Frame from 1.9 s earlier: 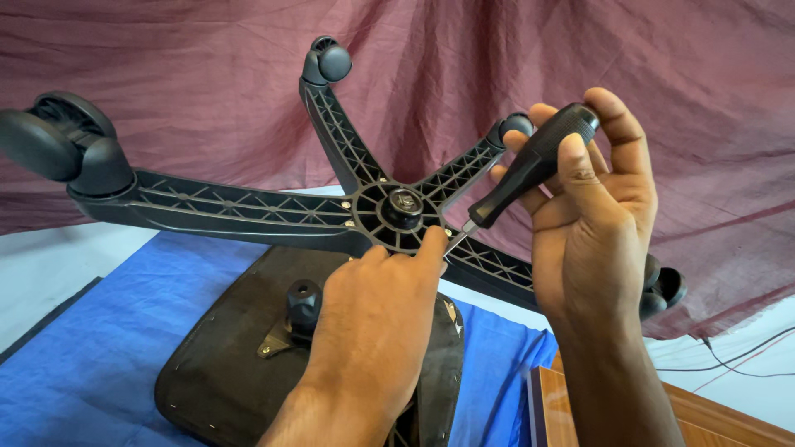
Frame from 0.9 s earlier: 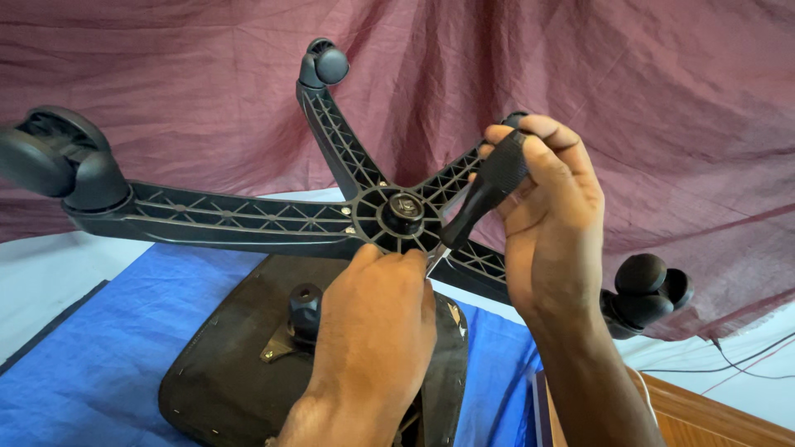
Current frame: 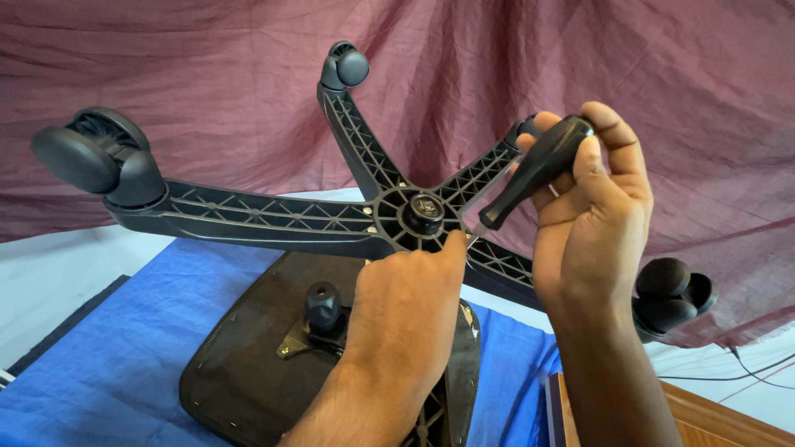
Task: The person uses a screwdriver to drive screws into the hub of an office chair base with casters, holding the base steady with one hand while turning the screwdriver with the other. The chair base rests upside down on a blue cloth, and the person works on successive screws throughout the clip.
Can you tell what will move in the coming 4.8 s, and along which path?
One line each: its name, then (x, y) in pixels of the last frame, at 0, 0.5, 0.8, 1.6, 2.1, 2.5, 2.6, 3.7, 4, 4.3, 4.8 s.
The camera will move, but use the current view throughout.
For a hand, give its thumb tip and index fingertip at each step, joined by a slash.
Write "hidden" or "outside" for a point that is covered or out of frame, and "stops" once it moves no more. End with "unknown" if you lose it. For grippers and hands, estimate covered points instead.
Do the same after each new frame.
black-handled screwdriver: (520, 185) (493, 193) (497, 191) (505, 192) (501, 191) (499, 194) (499, 195) (524, 170) (527, 174) (528, 169) (536, 174)
left hand: (437, 283)/(447, 256) (449, 267)/(443, 265) (450, 272)/(448, 264) (455, 271)/(451, 271) (450, 267)/(453, 249) (447, 283)/(438, 263) (446, 280)/(436, 259) (439, 251)/(452, 243) (449, 248)/(453, 242) (453, 246)/(456, 243) (438, 271)/(447, 262)
right hand: (592, 141)/(592, 110) (550, 135)/(544, 116) (562, 137)/(549, 122) (558, 141)/(556, 122) (556, 138)/(554, 118) (550, 143)/(551, 119) (557, 150)/(551, 124) (570, 105)/(596, 80) (564, 119)/(605, 106) (579, 112)/(603, 93) (593, 104)/(611, 89)

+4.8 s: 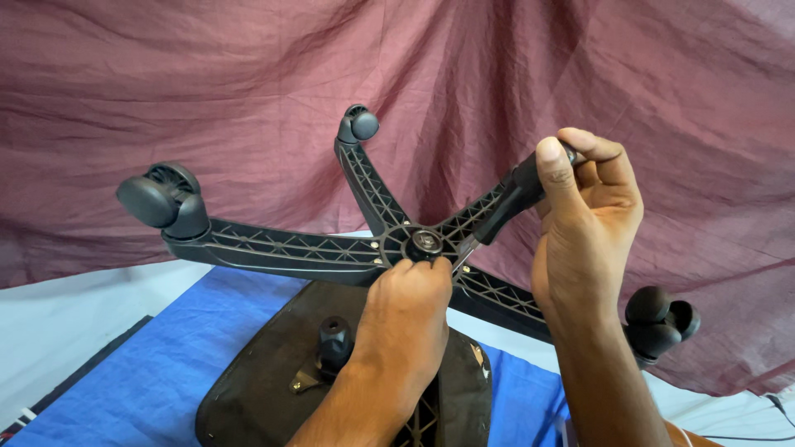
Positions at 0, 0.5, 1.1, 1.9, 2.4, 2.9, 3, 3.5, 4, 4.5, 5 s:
left hand: (433, 296)/(440, 287) (444, 287)/(438, 290) (441, 282)/(435, 286) (441, 286)/(431, 289) (425, 288)/(435, 288) (430, 283)/(442, 277) (431, 282)/(443, 275) (432, 282)/(446, 273) (425, 286)/(446, 272) (430, 283)/(445, 274) (432, 283)/(445, 272)
right hand: (551, 146)/(565, 133) (572, 152)/(565, 136) (587, 149)/(580, 143) (584, 149)/(584, 136) (580, 149)/(584, 131) (572, 135)/(577, 129) (579, 149)/(584, 131) (587, 151)/(584, 136) (554, 141)/(569, 129) (578, 152)/(568, 133) (577, 150)/(571, 129)

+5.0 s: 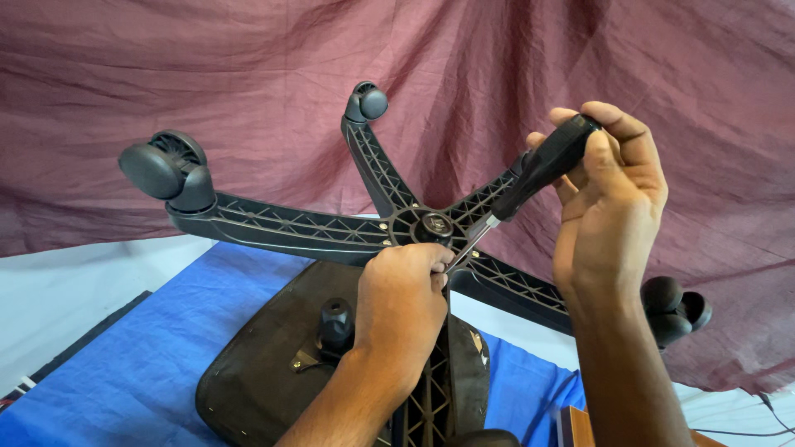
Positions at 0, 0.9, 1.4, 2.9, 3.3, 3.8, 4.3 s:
right hand: (600, 135)/(594, 113) (590, 119)/(593, 107) (593, 113)/(586, 114) (587, 117)/(593, 107) (599, 110)/(594, 118) (605, 112)/(597, 119) (597, 117)/(596, 115)

